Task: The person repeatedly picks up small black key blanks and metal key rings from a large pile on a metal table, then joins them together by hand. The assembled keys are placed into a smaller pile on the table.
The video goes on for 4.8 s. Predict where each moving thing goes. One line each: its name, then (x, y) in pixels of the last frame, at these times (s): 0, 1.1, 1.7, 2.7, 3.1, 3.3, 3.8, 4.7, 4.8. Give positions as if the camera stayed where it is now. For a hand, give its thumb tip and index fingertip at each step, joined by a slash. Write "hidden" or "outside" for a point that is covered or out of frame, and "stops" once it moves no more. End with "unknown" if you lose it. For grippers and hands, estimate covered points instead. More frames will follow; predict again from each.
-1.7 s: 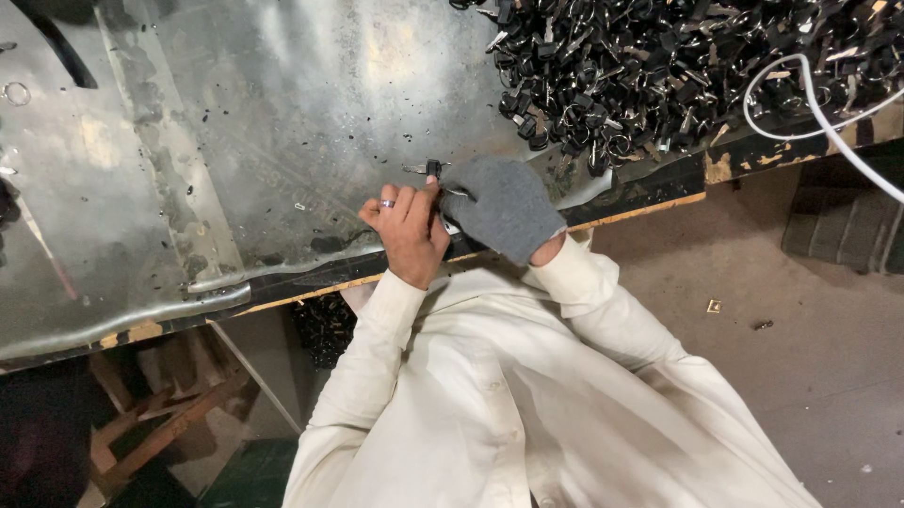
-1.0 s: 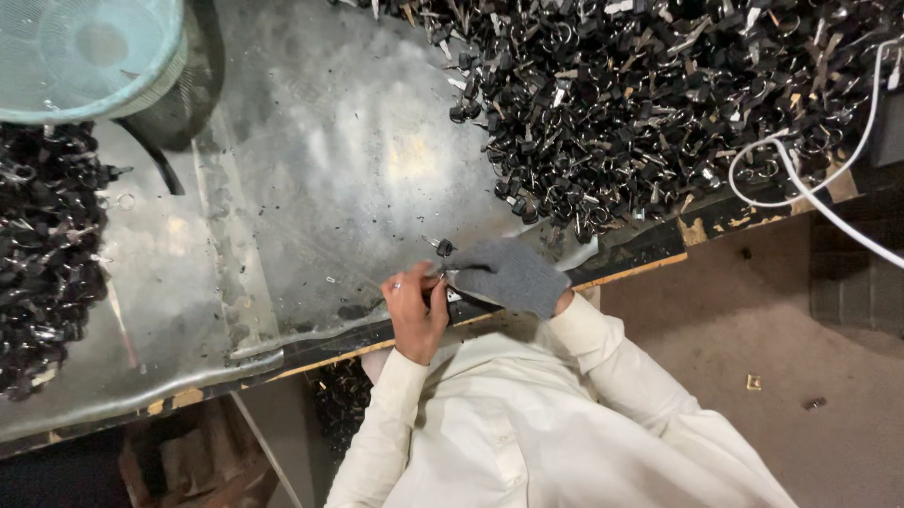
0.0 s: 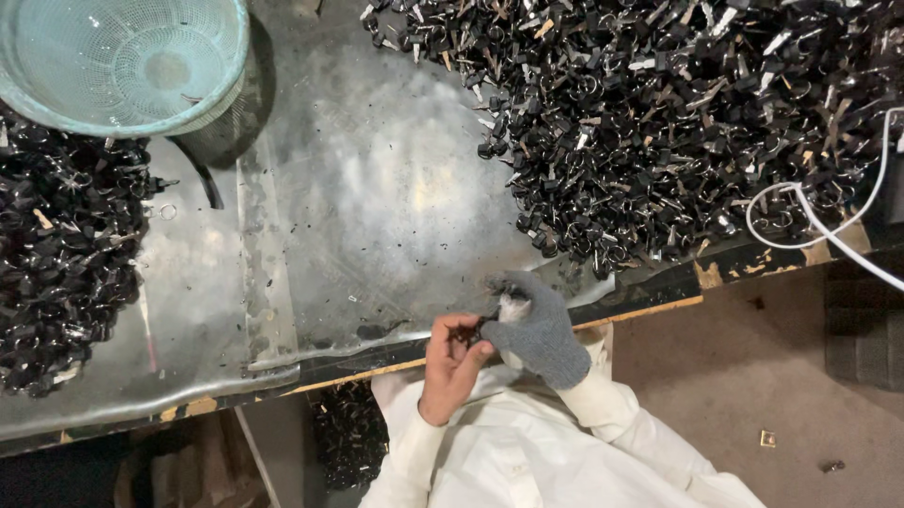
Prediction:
small knife with taped handle: (513, 313) (485, 304) (532, 299) (511, 298) (504, 298) (496, 300) (502, 294) (487, 304) (500, 300)
pair of black-headed keys on a ring: (477, 330) (476, 270) hidden (376, 224) stops
pair of black-headed keys on a ring: hidden hidden hidden (495, 257) (488, 278) (486, 280) (486, 278) (481, 279) (480, 275)
left hand: (489, 344)/(477, 324) (466, 299)/(471, 295) (461, 233)/(446, 208) (486, 272)/(486, 257) (475, 298)/(476, 289) (475, 297)/(477, 293) (476, 293)/(475, 288) (467, 309)/(473, 282) (466, 302)/(472, 283)
right hand: (481, 330)/(489, 281) (486, 303)/(482, 287) (512, 308)/(527, 272) (515, 271)/(531, 236) (499, 303)/(500, 284) (491, 299)/(488, 282) (492, 297)/(491, 278) (484, 297)/(480, 283) (482, 299)/(474, 287)

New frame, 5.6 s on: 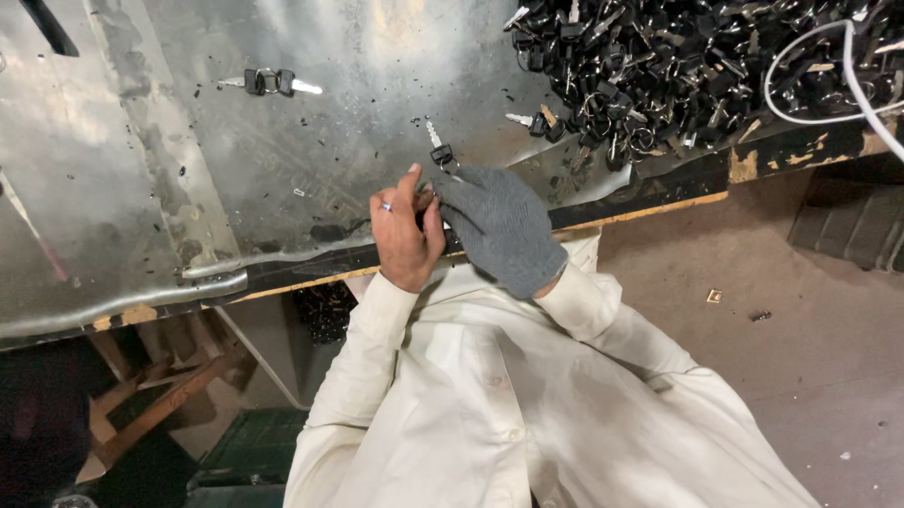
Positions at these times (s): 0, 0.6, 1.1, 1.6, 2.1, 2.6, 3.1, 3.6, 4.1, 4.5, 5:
small knife with taped handle: (458, 216) (467, 205) (476, 205) (467, 201) (527, 206) (484, 206) (466, 210) (461, 211) (469, 214) (511, 205) (549, 196)
pair of black-headed keys on a ring: (442, 167) (442, 171) (446, 170) (448, 174) (485, 224) (454, 160) (455, 166) (453, 163) (444, 172) (413, 162) (317, 98)
pair of black-headed keys on a ring: (542, 126) (542, 126) (542, 126) (542, 126) (542, 126) (542, 126) (542, 126) (542, 126) (542, 126) (542, 126) (477, 114)
left hand: (429, 202)/(415, 170) (428, 199)/(416, 164) (437, 198)/(438, 189) (427, 203)/(438, 182) (494, 240)/(482, 219) (445, 180)/(441, 169) (433, 192)/(443, 187) (437, 190)/(444, 183) (433, 197)/(406, 167) (381, 176)/(361, 148) (453, 118)/(447, 75)
right hand: (453, 208)/(447, 180) (451, 214)/(449, 191) (468, 209)/(470, 176) (467, 211)/(461, 170) (497, 217)/(515, 162) (482, 215)/(485, 170) (462, 203)/(455, 176) (467, 202)/(458, 177) (471, 227)/(466, 195) (523, 185)/(505, 160) (513, 221)/(544, 161)

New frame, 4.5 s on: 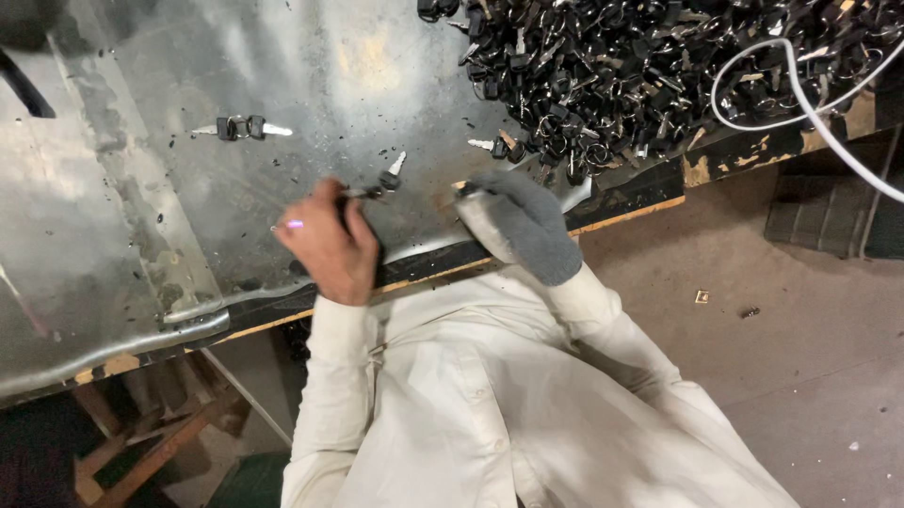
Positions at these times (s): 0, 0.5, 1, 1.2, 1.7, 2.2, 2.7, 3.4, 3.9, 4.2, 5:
small knife with taped handle: (480, 220) (517, 210) (480, 217) (492, 224) (477, 225) (458, 207) (444, 215) (453, 207) (431, 225) (474, 215) (487, 235)
pair of black-headed keys on a ring: (381, 185) (282, 130) stops
pair of black-headed keys on a ring: (504, 148) (435, 137) (455, 206) (479, 217) (454, 170) (439, 180) (437, 174) (429, 182) (420, 177) (427, 188) (461, 245)
left hand: (355, 200)/(333, 174) (421, 141)/(412, 101) (447, 225)/(448, 201) (465, 242)/(472, 213) (443, 192)/(434, 180) (428, 202)/(430, 196) (425, 204)/(433, 178) (420, 199)/(406, 175) (417, 212)/(406, 184) (436, 232)/(432, 201) (458, 260)/(464, 247)
right hand: (490, 201)/(472, 178) (485, 236)/(511, 176) (465, 224)/(470, 188) (462, 244)/(471, 195) (471, 232)/(478, 191) (456, 214)/(447, 184) (442, 208)/(438, 188) (439, 219)/(432, 197) (431, 218)/(423, 189) (461, 206)/(461, 178) (458, 261)/(466, 212)

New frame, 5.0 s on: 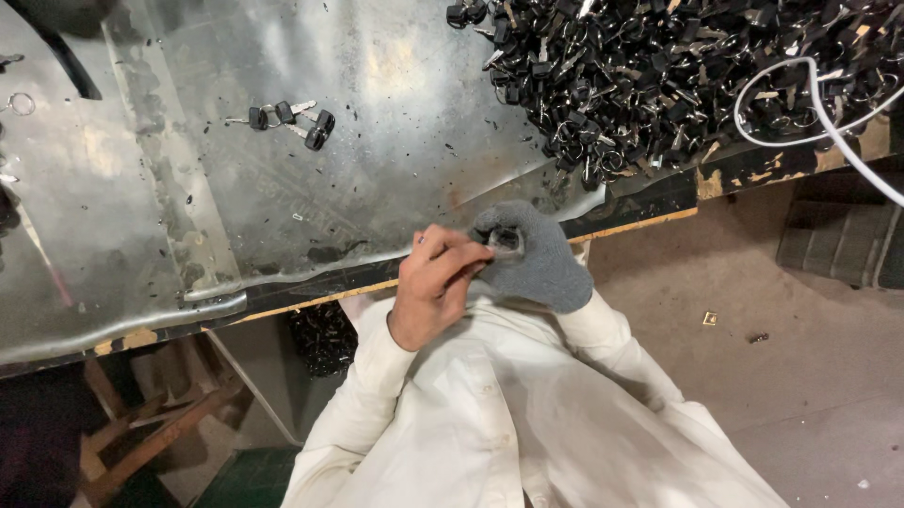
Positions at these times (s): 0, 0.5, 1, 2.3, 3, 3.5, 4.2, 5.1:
small knife with taped handle: (506, 241) (491, 220) (473, 207) (482, 221) (464, 232) (492, 244) (473, 205) (518, 214)
pair of black-headed keys on a ring: (483, 247) (464, 175) (457, 185) (445, 174) (427, 193) (470, 246) (455, 174) (211, 163)
left hand: (477, 263)/(484, 251) (447, 197)/(448, 187) (448, 204)/(452, 198) (435, 198)/(423, 168) (413, 225)/(416, 199) (455, 263)/(468, 245) (437, 202)/(439, 192) outside
right hand: (477, 265)/(487, 218) (482, 228)/(495, 192) (474, 215)/(469, 188) (480, 224)/(478, 200) (459, 239)/(458, 211) (465, 270)/(466, 206) (469, 217)/(471, 181) (495, 234)/(511, 186)

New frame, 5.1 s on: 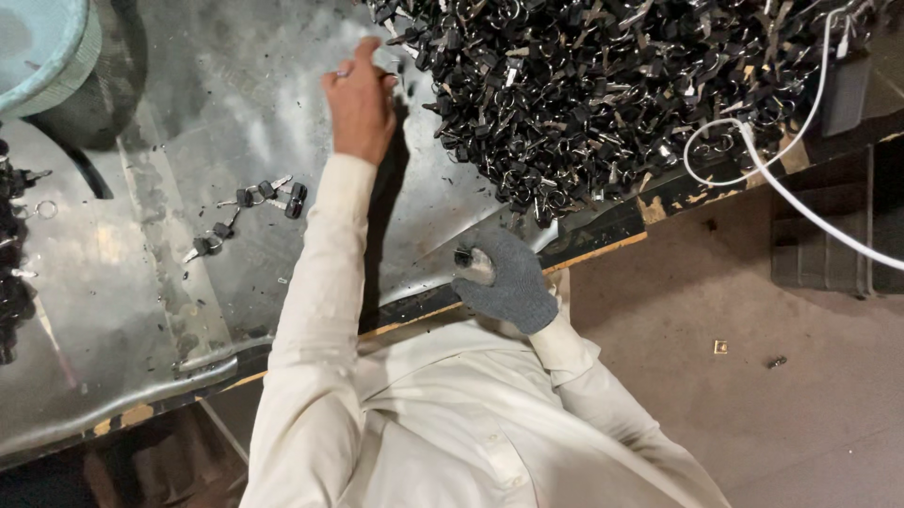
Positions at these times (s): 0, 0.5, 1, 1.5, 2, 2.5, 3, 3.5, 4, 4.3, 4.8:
small knife with taped handle: (475, 264) (494, 250) (493, 226) (438, 266) (443, 265) (430, 259) (439, 290) (428, 276) (471, 291) (471, 291) (446, 275)
pair of black-headed keys on a ring: (394, 87) (459, 262) (456, 232) (424, 245) (421, 242) (420, 242) (416, 236) (416, 253) (428, 297) (430, 317) (420, 237)
left hand: (388, 78)/(380, 40) (450, 286)/(456, 269) (441, 255)/(449, 239) (408, 266)/(413, 257) (412, 261)/(413, 252) (403, 272)/(411, 244) (398, 266)/(400, 240) (411, 274)/(392, 249) (450, 306)/(425, 284) (448, 315)/(434, 302) (416, 254)/(410, 247)
right hand: (457, 284)/(465, 241) (465, 264)/(472, 235) (476, 245)/(493, 199) (435, 268)/(429, 246) (435, 270)/(434, 248) (426, 277)/(422, 251) (439, 296)/(431, 271) (424, 279)/(417, 265) (443, 311)/(449, 266) (446, 296)/(457, 259) (442, 278)/(441, 252)

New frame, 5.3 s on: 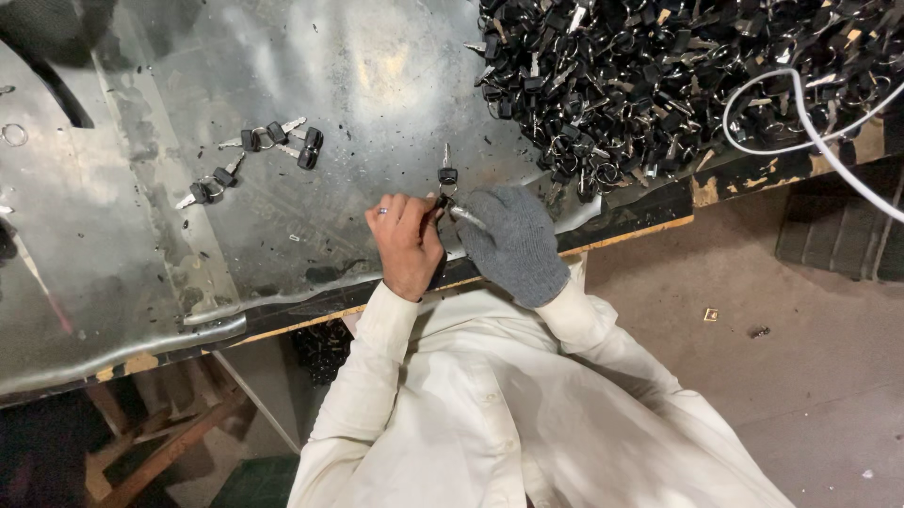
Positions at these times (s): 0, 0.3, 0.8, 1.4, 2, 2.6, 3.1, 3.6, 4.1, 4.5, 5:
small knife with taped handle: (466, 216) (454, 221) (453, 217) (452, 212) (469, 256) (463, 223) (529, 214) (484, 229) (509, 225) (481, 224) (467, 215)
pair of black-headed keys on a ring: (446, 186) (448, 182) (450, 171) (448, 178) (437, 187) (434, 198) (236, 148) stops
pair of black-headed keys on a ring: hidden hidden hidden hidden hidden hidden (494, 97) (444, 272) (478, 213) (454, 188) (452, 187)
left hand: (431, 210)/(435, 203) (431, 211)/(434, 207) (427, 205)/(434, 196) (422, 210)/(431, 192) (421, 210)/(383, 173) (417, 216)/(398, 187) (479, 101)/(489, 88) (451, 281)/(444, 258) (468, 253)/(483, 235) (437, 210)/(435, 202) (432, 218)/(439, 209)
right hand: (465, 228)/(467, 203) (450, 220)/(448, 191) (454, 212)/(449, 194) (448, 220)/(441, 199) (467, 258)/(460, 232) (462, 228)/(451, 202) (503, 230)/(524, 168) (460, 249)/(470, 208) (480, 233)/(487, 183) (473, 232)/(481, 193) (464, 218)/(457, 192)

